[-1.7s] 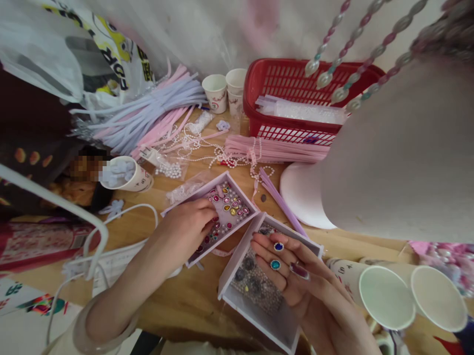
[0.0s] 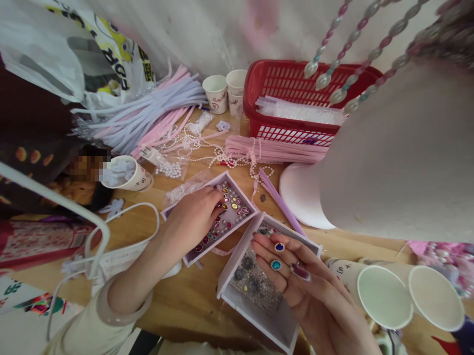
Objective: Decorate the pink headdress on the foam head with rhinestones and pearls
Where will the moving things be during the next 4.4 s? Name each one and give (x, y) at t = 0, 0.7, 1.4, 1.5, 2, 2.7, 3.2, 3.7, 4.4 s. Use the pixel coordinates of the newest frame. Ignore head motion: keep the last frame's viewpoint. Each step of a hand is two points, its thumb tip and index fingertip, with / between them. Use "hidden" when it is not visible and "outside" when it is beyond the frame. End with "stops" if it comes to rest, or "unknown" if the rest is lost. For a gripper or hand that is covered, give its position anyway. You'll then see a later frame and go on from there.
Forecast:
left hand: (216, 206)/(220, 208) (225, 207)/(229, 216) (195, 202)/(208, 203) (186, 207)/(194, 213) (190, 201)/(186, 210) (194, 213)/(196, 219) (183, 202)/(183, 216) (185, 206)/(188, 218) (184, 206)/(186, 219)
right hand: (295, 264)/(280, 237) (295, 261)/(280, 235) (296, 260)/(279, 233) (294, 260)/(277, 233) (296, 247)/(280, 233) (293, 247)/(278, 235) (295, 254)/(278, 232) stops

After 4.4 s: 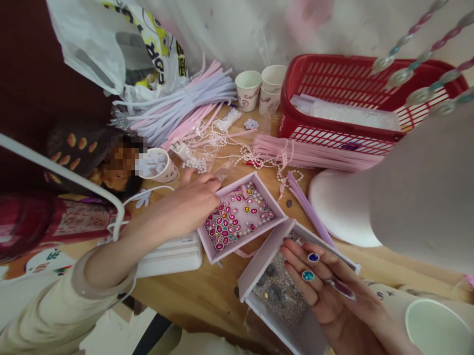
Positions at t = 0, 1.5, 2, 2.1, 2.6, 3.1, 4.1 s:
dark blue oval rhinestone: (313, 257) (327, 270) (319, 257) (314, 254) (304, 258) (260, 215) (222, 218)
teal oval rhinestone: (307, 275) (321, 291) (316, 281) (313, 277) (310, 286) (314, 283) outside
left hand: (208, 202)/(209, 216) (226, 206)/(236, 214) (212, 219)/(224, 223) (212, 226)/(222, 225) (296, 252)/(309, 253) (250, 210)/(259, 206) (216, 221)/(218, 212)
right hand: (336, 274)/(312, 246) (364, 298)/(322, 253) (365, 270)/(321, 243) (362, 267)/(318, 242) (354, 272)/(316, 251) (320, 287)/(309, 247) outside/(438, 354)

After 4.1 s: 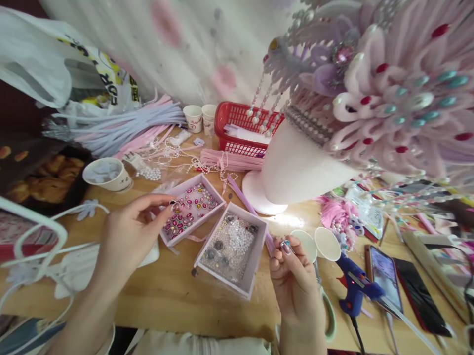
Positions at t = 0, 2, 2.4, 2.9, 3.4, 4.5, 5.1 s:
teal oval rhinestone: (284, 244) (268, 220) (282, 245) (281, 247) (424, 210) hidden (332, 222)
right hand: (280, 247)/(287, 240) (270, 221)/(265, 215) (289, 250)/(274, 235) (292, 251)/(273, 235) (448, 211)/(400, 202) (449, 213)/(403, 200) (338, 225)/(342, 211)

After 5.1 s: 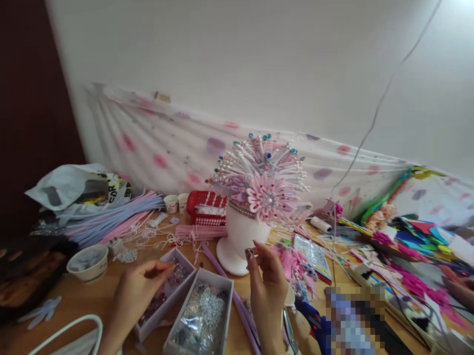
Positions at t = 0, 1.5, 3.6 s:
left hand: (173, 266)/(172, 270) (165, 269)/(172, 273) (213, 188)/(211, 176)
right hand: (250, 253)/(253, 245) (216, 270)/(215, 246) unknown

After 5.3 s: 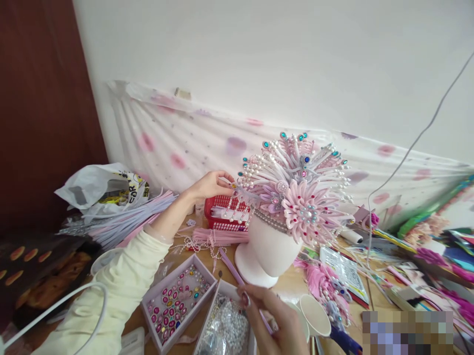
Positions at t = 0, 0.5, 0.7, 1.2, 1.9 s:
left hand: (238, 196)/(233, 183) (235, 195)/(236, 185) (235, 195)/(236, 186) (235, 196)/(237, 187) (214, 194)/(216, 186)
right hand: (248, 296)/(238, 292) (229, 204)/(227, 200) (229, 201)/(226, 200) (231, 202)/(228, 203) outside

